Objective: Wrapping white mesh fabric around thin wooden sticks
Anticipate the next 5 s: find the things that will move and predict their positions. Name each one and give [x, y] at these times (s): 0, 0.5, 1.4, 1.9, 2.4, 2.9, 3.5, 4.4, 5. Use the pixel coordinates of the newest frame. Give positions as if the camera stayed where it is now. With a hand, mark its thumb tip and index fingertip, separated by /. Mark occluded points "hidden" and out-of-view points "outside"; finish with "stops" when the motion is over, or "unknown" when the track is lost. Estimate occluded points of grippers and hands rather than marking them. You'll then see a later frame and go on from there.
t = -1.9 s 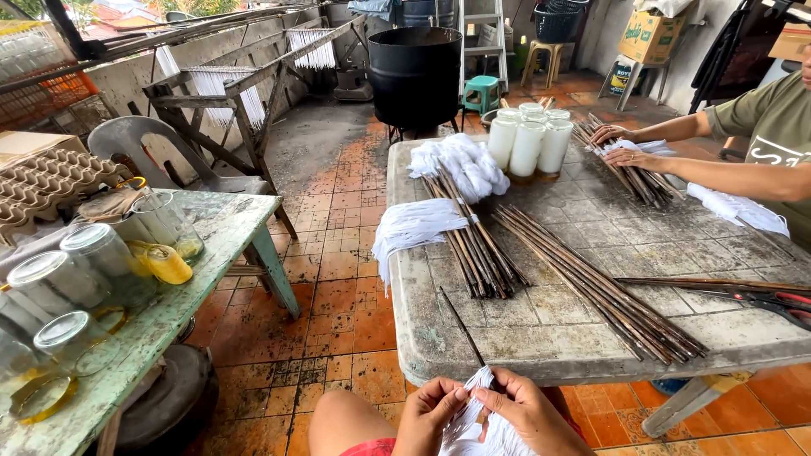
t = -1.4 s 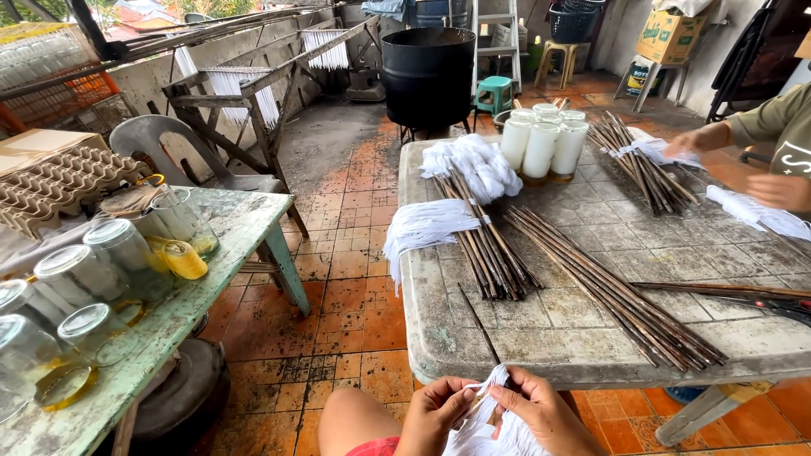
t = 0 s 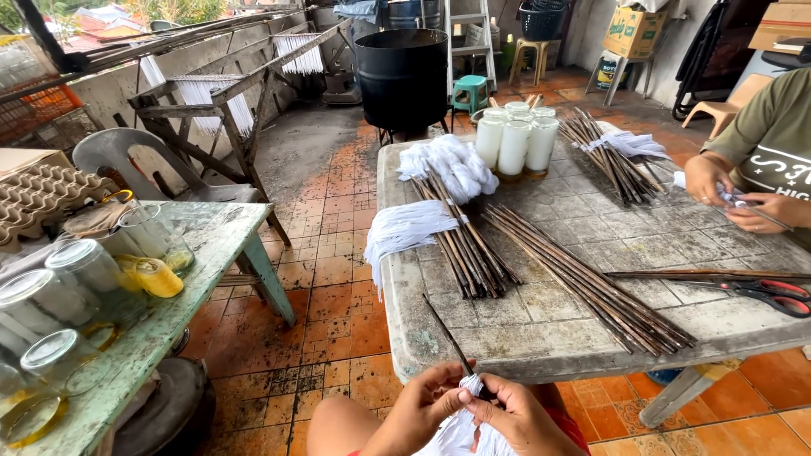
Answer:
thin dark wooden stick: [457, 351] [461, 351] [463, 346] [469, 347] [442, 354] [458, 349] [471, 337] [476, 343] [474, 344]
bundle of white strings: [461, 434] [464, 436] [480, 449] [480, 451] outside [463, 448] [487, 452] [492, 452] outside
left hand: [466, 393]/[471, 373] [457, 395]/[456, 398] [461, 396]/[462, 378] [459, 393]/[448, 407] [465, 384]/[470, 383] [457, 379]/[449, 388] [434, 376]/[439, 380] [454, 380]/[456, 381] [449, 396]/[455, 393]
right hand: [463, 400]/[450, 389] [468, 398]/[468, 403] [473, 395]/[473, 376] [467, 399]/[472, 384] [465, 429]/[460, 438] [470, 394]/[480, 408] [479, 384]/[475, 382] stops

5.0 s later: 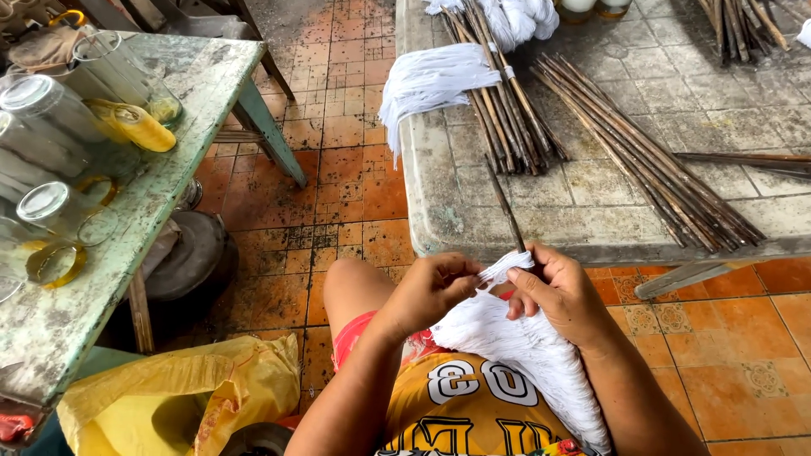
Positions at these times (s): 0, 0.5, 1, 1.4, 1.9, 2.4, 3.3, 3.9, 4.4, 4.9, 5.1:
left hand: [480, 280]/[485, 277] [484, 273]/[484, 273] [491, 277]/[489, 280] [478, 256]/[483, 270] [495, 281]/[490, 274] [485, 279]/[480, 278] [481, 276]/[483, 276] [476, 275]/[481, 272] [498, 286]/[493, 279] [488, 272]/[488, 272] [481, 266]/[481, 272]

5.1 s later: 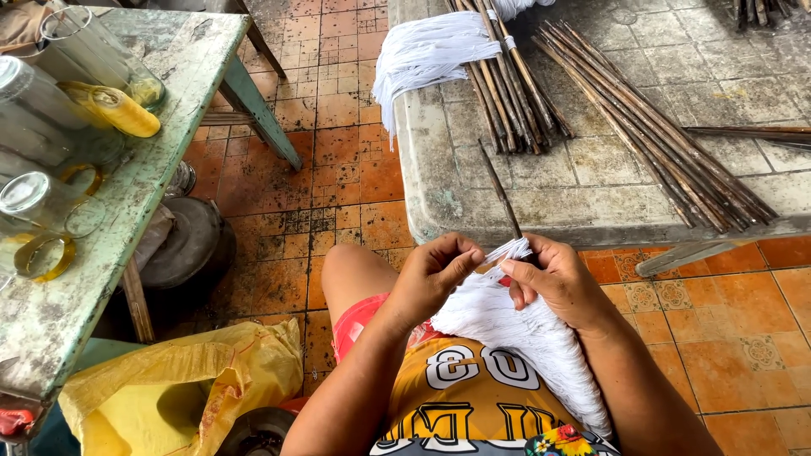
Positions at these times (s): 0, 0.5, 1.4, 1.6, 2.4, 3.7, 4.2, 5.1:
left hand: [480, 253]/[480, 259] [487, 265]/[483, 267] [490, 268]/[486, 266] [490, 269]/[485, 268] [485, 261]/[480, 260] [484, 267]/[482, 259] [499, 272]/[494, 263] [488, 246]/[492, 252]

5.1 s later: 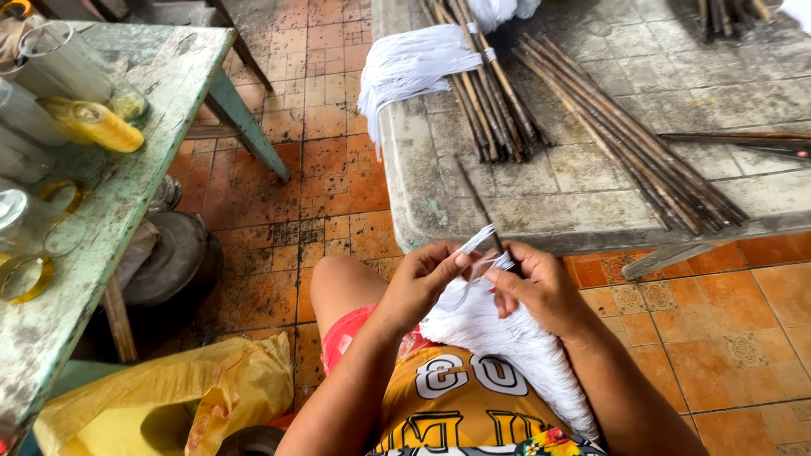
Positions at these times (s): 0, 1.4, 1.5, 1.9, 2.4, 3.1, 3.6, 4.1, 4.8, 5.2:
thin dark wooden stick: [484, 213] [478, 211] [479, 209] [480, 211] [483, 212] [449, 233] [465, 226] [466, 218] [493, 207] [498, 203]
left hand: [472, 252]/[476, 258] [473, 260]/[472, 275] [473, 260]/[471, 276] [471, 269]/[478, 281] [455, 278]/[477, 283] [459, 263]/[486, 235] [475, 268]/[475, 272] [489, 278]/[484, 288] [467, 259]/[468, 265] [426, 265]/[432, 270]
right hand: [490, 275]/[483, 263] [499, 255]/[480, 255] [501, 253]/[481, 255] [496, 261]/[478, 260] [495, 265]/[479, 253] [465, 297]/[455, 271] [479, 292]/[477, 246] [485, 281]/[474, 242] [508, 260]/[486, 239] [515, 238]/[488, 230]

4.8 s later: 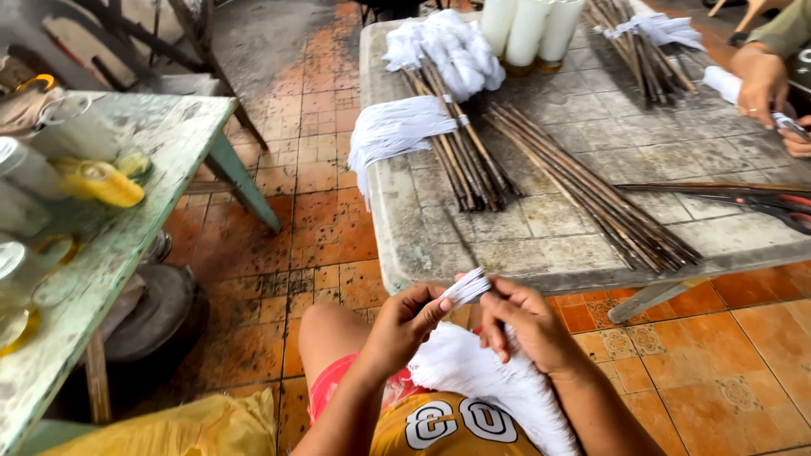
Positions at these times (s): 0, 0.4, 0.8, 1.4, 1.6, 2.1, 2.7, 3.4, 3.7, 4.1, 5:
thin dark wooden stick: [469, 252] [474, 248] [495, 240] [438, 270] [461, 259] [471, 258] [516, 243] [465, 257] [475, 250] [474, 251] [482, 250]
left hand: [449, 300]/[450, 306] [411, 308]/[417, 313] [313, 330]/[319, 323] [452, 309]/[452, 308] [470, 308]/[461, 326] [472, 315]/[479, 333] [373, 326]/[360, 339] [480, 307]/[493, 269] [461, 294]/[463, 297] [463, 297]/[464, 301] [456, 294]/[460, 301]
right hand: [485, 300]/[465, 281] [491, 279]/[467, 273] [503, 276]/[487, 272] [460, 319]/[466, 253] [481, 307]/[471, 258] [479, 294]/[463, 291] [514, 283]/[510, 286] [485, 298]/[467, 286] [479, 292]/[472, 287] [479, 295]/[473, 288] [482, 295]/[477, 292]

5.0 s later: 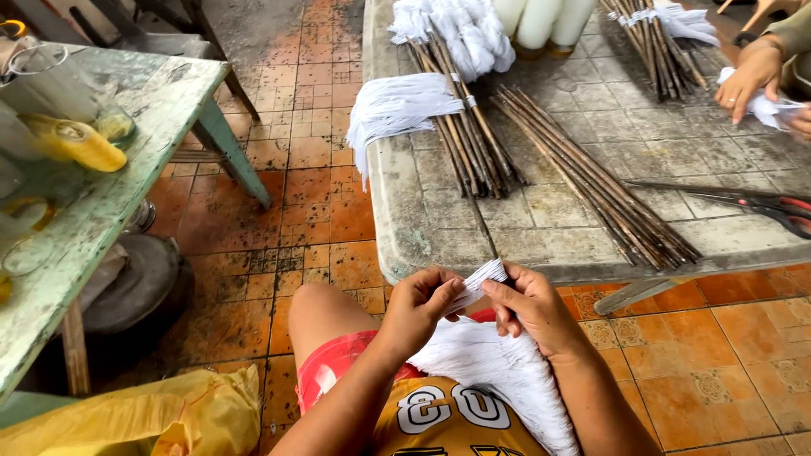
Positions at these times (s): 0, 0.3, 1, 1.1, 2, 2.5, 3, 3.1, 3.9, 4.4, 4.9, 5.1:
left hand: [461, 283]/[464, 290] [458, 281]/[460, 291] [470, 290]/[466, 294] [470, 289]/[466, 294] [459, 280]/[462, 292] [465, 287]/[460, 299] [466, 285]/[458, 298] [461, 281]/[458, 294] [450, 283]/[460, 286] [464, 297]/[459, 295] stops

